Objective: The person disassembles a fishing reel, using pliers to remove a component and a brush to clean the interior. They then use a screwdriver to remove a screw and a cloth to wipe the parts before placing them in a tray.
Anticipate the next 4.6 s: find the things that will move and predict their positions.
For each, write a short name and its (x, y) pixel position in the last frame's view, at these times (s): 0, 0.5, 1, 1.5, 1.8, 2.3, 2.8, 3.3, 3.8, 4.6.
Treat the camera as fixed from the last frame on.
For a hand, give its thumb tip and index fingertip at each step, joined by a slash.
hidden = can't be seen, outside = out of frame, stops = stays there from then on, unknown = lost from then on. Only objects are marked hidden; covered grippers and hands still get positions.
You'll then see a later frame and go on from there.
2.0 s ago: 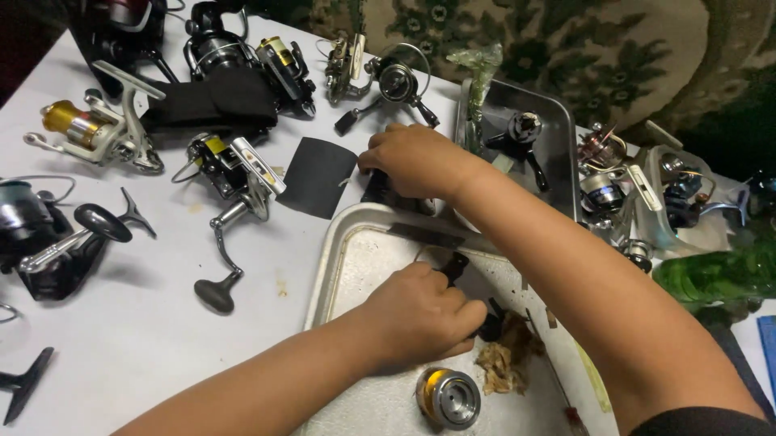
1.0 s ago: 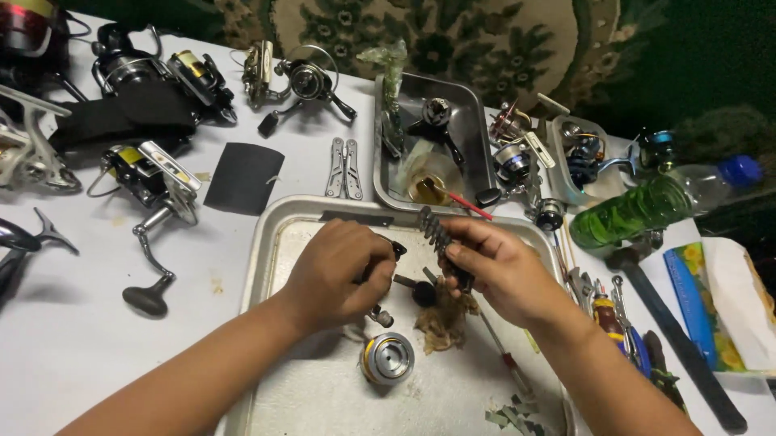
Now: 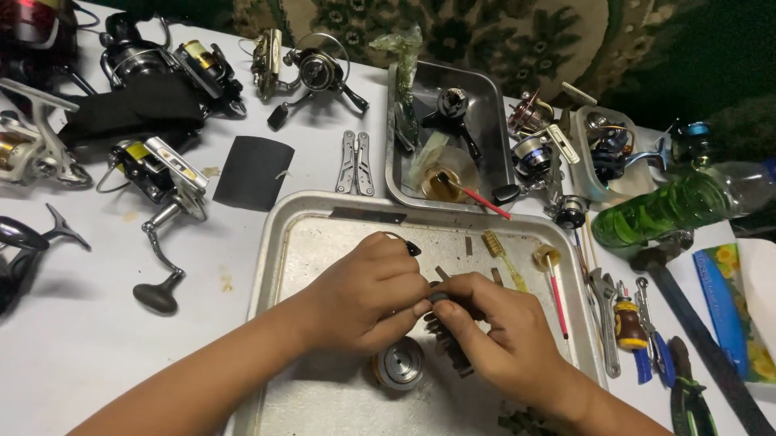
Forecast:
black screwdriver bit holder: (449, 339) (467, 367) (480, 383) (487, 388) (488, 391) (486, 376) (522, 285) (317, 145) (299, 162) (299, 162)
black reel rotor with bail wire: (403, 248) (403, 248) (403, 248) (403, 248) (403, 248) (403, 248) (403, 248) (386, 295) (361, 260) (392, 281)
small dark screwdriver bit: hidden hidden hidden hidden hidden (457, 329) hidden hidden hidden (474, 275)
left hand: (427, 304)/(409, 304) (444, 330)/(415, 329) (456, 348)/(425, 347) (463, 355)/(437, 358) (458, 346)/(430, 348) (459, 346)/(426, 332) (447, 308)/(437, 318) (427, 290)/(424, 295) (397, 240)/(397, 272) (377, 342)/(387, 301)
right hand: (442, 308)/(436, 298) (466, 333)/(457, 326) (478, 354)/(471, 341) (479, 361)/(475, 341) (477, 345)/(480, 349) (470, 336)/(460, 334) (537, 254)/(522, 243) (300, 105)/(309, 115) (338, 127)/(318, 119) (479, 287)/(461, 270)

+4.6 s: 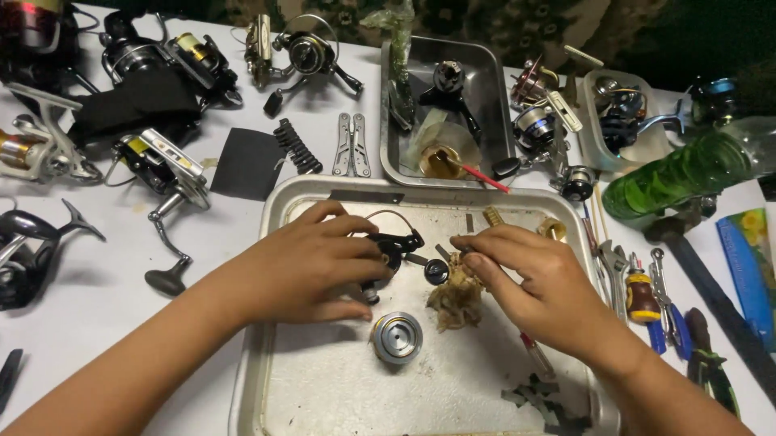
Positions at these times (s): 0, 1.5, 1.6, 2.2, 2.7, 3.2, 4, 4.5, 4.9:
black reel rotor with bail wire: (382, 257) (413, 257) (413, 258) (413, 260) (415, 262) (417, 298) (419, 318) (419, 324) (409, 290)
small dark screwdriver bit: (466, 248) (455, 278) (455, 279) (453, 278) (454, 277) (458, 279) (461, 286) (462, 289) (468, 285)
left hand: (373, 318)/(383, 279) (437, 286)/(432, 267) (437, 284)/(431, 266) (438, 284)/(428, 267) (436, 284)/(428, 268) (406, 255)/(414, 269) (425, 272)/(443, 269) (428, 279)/(443, 278) (438, 290)/(442, 270)
right hand: (469, 259)/(453, 244) (464, 286)/(461, 296) (463, 286)/(462, 305) (461, 287)/(461, 306) (463, 283)/(462, 302) (471, 290)/(460, 296) (459, 296)/(462, 289) stops

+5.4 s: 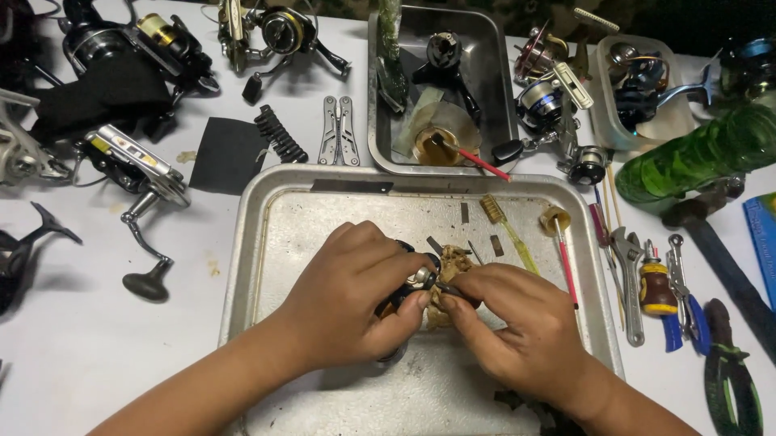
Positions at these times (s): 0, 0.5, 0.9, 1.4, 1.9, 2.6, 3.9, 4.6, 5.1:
black reel rotor with bail wire: (400, 291) (409, 281) (410, 280) (410, 278) (411, 278) hidden (327, 273) (312, 271) (312, 271)
silver folding multi-tool: (338, 131) (338, 131) (338, 131) (338, 131) (338, 131) (338, 131) (338, 131) (344, 147) (339, 91)
left hand: (426, 294)/(428, 269) (431, 294)/(429, 266) (429, 290)/(427, 263) (425, 288)/(422, 265) (425, 289)/(421, 264) (442, 295)/(443, 273) (338, 238)/(339, 243) (314, 228)/(304, 258) (322, 238)/(308, 259)
right hand: (450, 299)/(452, 294) (451, 297)/(451, 283) (451, 292)/(449, 281) (453, 290)/(450, 283) (452, 291)/(448, 276) (457, 293)/(461, 291) (343, 138)/(345, 144) (330, 105)/(340, 95) (332, 69)/(322, 29)

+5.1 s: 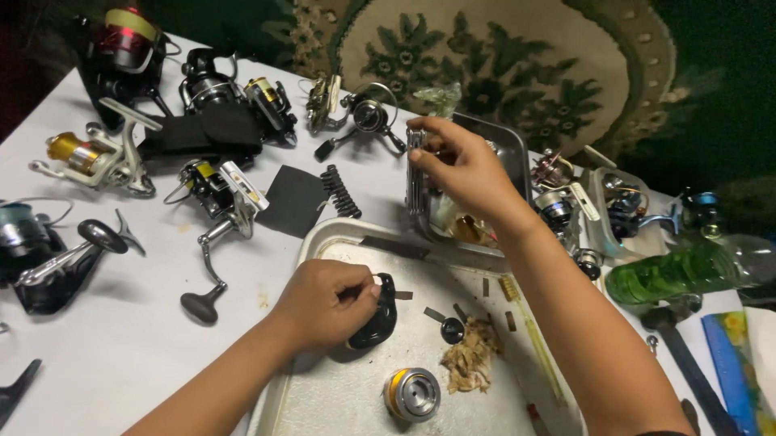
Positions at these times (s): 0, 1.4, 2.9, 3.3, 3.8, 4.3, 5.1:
silver folding multi-tool: (417, 172) (520, 383) (483, 376) (467, 402) (481, 405) (484, 387) (481, 369)
left hand: (376, 288)/(357, 305) (511, 291)/(515, 295) (525, 297)/(518, 308) (559, 390)/(572, 358) (538, 380)/(547, 370) (545, 348)/(557, 342) (521, 296)/(518, 307)
right hand: (415, 155)/(412, 124) outside (551, 379)/(537, 379) (533, 416)/(538, 420) outside/(556, 430) (545, 428)/(571, 388) (548, 367)/(570, 364)

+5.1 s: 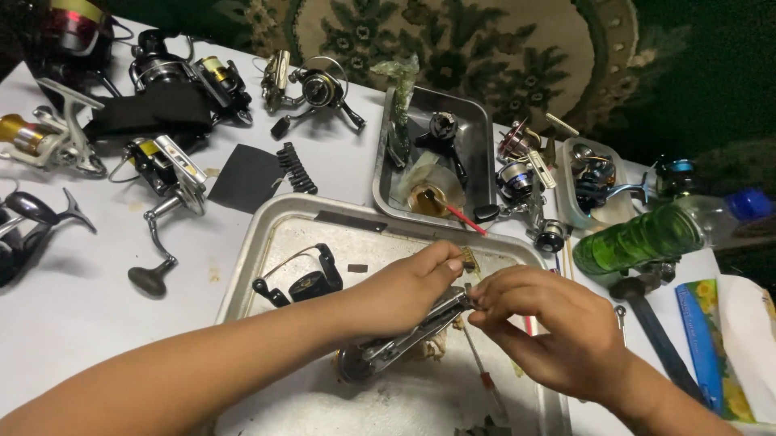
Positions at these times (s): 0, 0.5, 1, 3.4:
silver folding multi-tool: (415, 331) (430, 325) (432, 330) hidden
small dark screwdriver bit: hidden (468, 249) (462, 257) (427, 282)
left hand: (460, 259)/(463, 273) (457, 251)/(463, 260) (454, 262)/(459, 263) (402, 270)/(414, 282)
right hand: (470, 323)/(488, 317) (496, 302)/(515, 279) (449, 330)/(461, 272) unknown

